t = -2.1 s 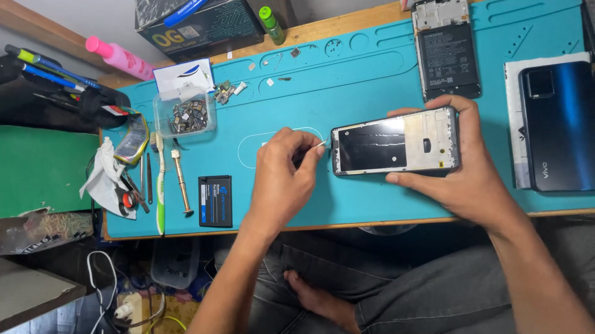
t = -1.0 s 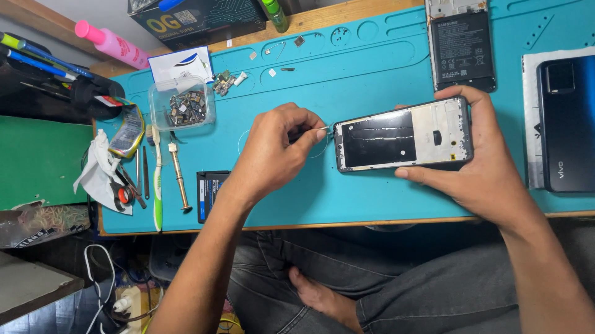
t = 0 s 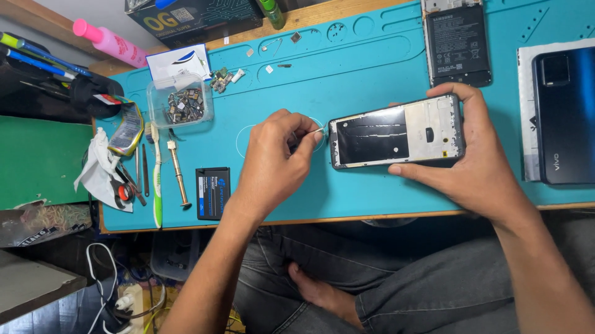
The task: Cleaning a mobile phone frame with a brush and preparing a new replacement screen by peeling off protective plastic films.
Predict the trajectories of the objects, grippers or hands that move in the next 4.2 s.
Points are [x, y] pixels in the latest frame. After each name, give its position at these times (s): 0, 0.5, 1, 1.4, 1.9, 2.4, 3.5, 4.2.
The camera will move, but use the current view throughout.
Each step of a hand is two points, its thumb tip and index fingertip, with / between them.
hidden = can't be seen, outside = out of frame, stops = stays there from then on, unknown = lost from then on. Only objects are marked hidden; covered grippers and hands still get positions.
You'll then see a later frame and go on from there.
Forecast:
black and silver phone frame: [395, 133] [393, 135] [392, 136] [390, 137] [383, 140] [380, 140] [383, 137] [374, 140]
metal tweezers: [299, 138] [299, 138] [307, 132] [318, 172] [304, 191] [295, 184] [316, 210] [316, 211]
left hand: [315, 137]/[316, 138] [315, 137]/[315, 136] [333, 137]/[332, 129] [333, 172]/[333, 170] [326, 184]/[330, 186] [314, 171]/[315, 187] [331, 200]/[332, 201] [333, 204]/[334, 205]
right hand: [400, 175]/[432, 92] [400, 176]/[430, 96] [407, 178]/[424, 77] [414, 151]/[421, 89] [397, 132]/[415, 69] [392, 131]/[410, 67] [394, 133]/[420, 72] [388, 131]/[396, 76]

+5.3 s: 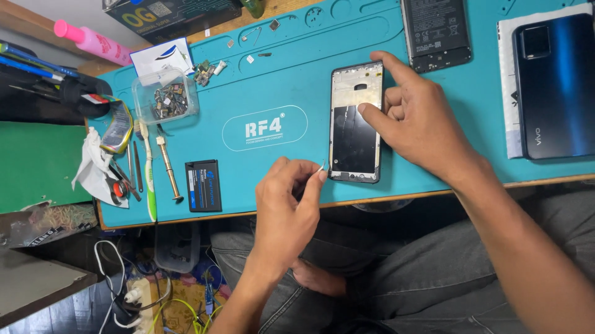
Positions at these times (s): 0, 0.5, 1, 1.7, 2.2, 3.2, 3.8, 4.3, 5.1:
metal tweezers: [305, 183] [304, 169] [305, 145] [306, 135] [304, 126] [301, 93] [298, 133] [301, 193] [300, 138]
left hand: [320, 176]/[323, 177] [320, 161]/[321, 161] [321, 137]/[320, 138] [320, 126]/[321, 129] [320, 117]/[319, 120] [317, 86]/[318, 91] [315, 126]/[315, 128] [319, 187]/[321, 188] [317, 130]/[318, 131]

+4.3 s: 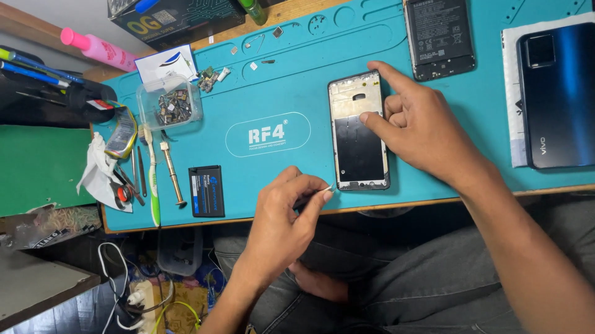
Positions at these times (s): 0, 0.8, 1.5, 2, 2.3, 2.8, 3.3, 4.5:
metal tweezers: [307, 200] [305, 145] [308, 97] [299, 109] [299, 106] [270, 162] [257, 162] [289, 114]
left hand: [325, 195]/[327, 195] [322, 137]/[323, 138] [326, 92]/[325, 96] [315, 104]/[314, 110] [318, 101]/[318, 107] [287, 159]/[289, 164] [273, 166]/[277, 159] [305, 109]/[305, 111]

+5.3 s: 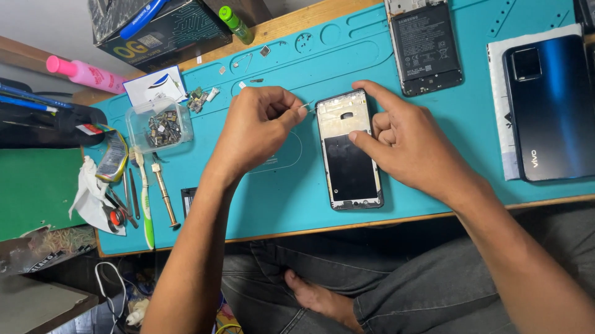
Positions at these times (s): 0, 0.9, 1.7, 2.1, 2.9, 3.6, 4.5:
metal tweezers: [284, 113] [297, 186] [298, 211] [299, 212] [296, 172] [291, 118] [295, 116]
left hand: [301, 112]/[304, 119] [312, 183]/[313, 185] [316, 210]/[316, 209] [316, 209]/[318, 209] [311, 168]/[311, 169] [306, 110]/[309, 116] [311, 112]/[313, 116]

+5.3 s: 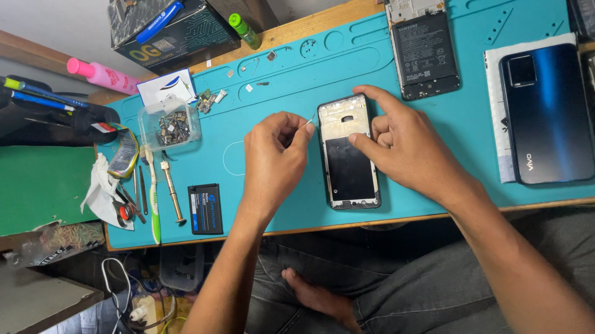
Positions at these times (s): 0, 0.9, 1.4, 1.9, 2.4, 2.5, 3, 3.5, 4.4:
black and silver phone frame: [349, 152] [353, 152] [357, 150] [360, 151] [365, 148] [364, 148] [369, 151] [372, 152] [368, 187]
metal tweezers: [294, 135] [277, 211] [254, 188] [258, 163] [262, 174] stops
green and white toothbrush: [152, 195] [152, 195] [152, 195] [152, 195] [147, 176] [157, 187] [279, 254] [302, 244] [308, 209]
left hand: [307, 128]/[310, 136] [292, 206]/[294, 200] [266, 183]/[261, 187] [275, 166]/[263, 155] [167, 190]/[148, 175] [163, 195]/[154, 184] [280, 267]/[281, 240] [301, 268]/[306, 239] [324, 216]/[340, 196]
right hand: [359, 141]/[357, 88] [364, 141]/[359, 87] [367, 140]/[364, 81] [369, 139]/[368, 79] [370, 136]/[380, 76] [369, 136]/[375, 78] [370, 139]/[382, 79] [374, 139]/[384, 83] [360, 169]/[366, 108]

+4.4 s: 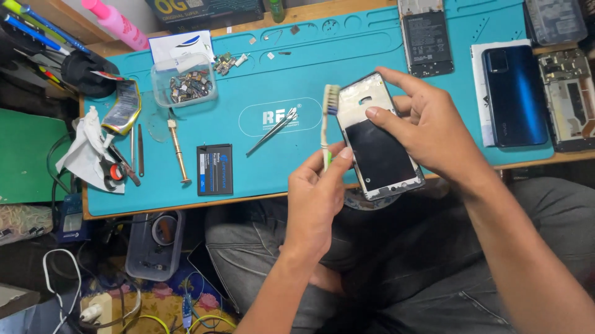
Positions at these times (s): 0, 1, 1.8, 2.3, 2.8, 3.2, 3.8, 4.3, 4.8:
black and silver phone frame: [377, 136] [413, 129] [435, 137] [441, 135] [440, 114] [443, 94] [431, 120] [435, 122] [423, 145]
green and white toothbrush: [326, 154] [365, 186] [373, 183] [368, 171] [354, 153] [377, 171] [383, 186] [375, 172] [362, 117]
left hand: [344, 156]/[350, 146] [351, 207]/[375, 179] [360, 193]/[383, 175] [356, 189]/[378, 161] [347, 178]/[361, 145] [368, 197]/[382, 160] [370, 199]/[396, 177] [359, 188]/[386, 160] [352, 143]/[370, 103]
right hand: [375, 117]/[378, 71] [424, 90]/[382, 107] [446, 94]/[405, 114] [453, 94]/[414, 108] [467, 72]/[415, 89] [479, 57]/[427, 62] [441, 78]/[400, 105] [443, 82]/[404, 103] [430, 101]/[389, 120]

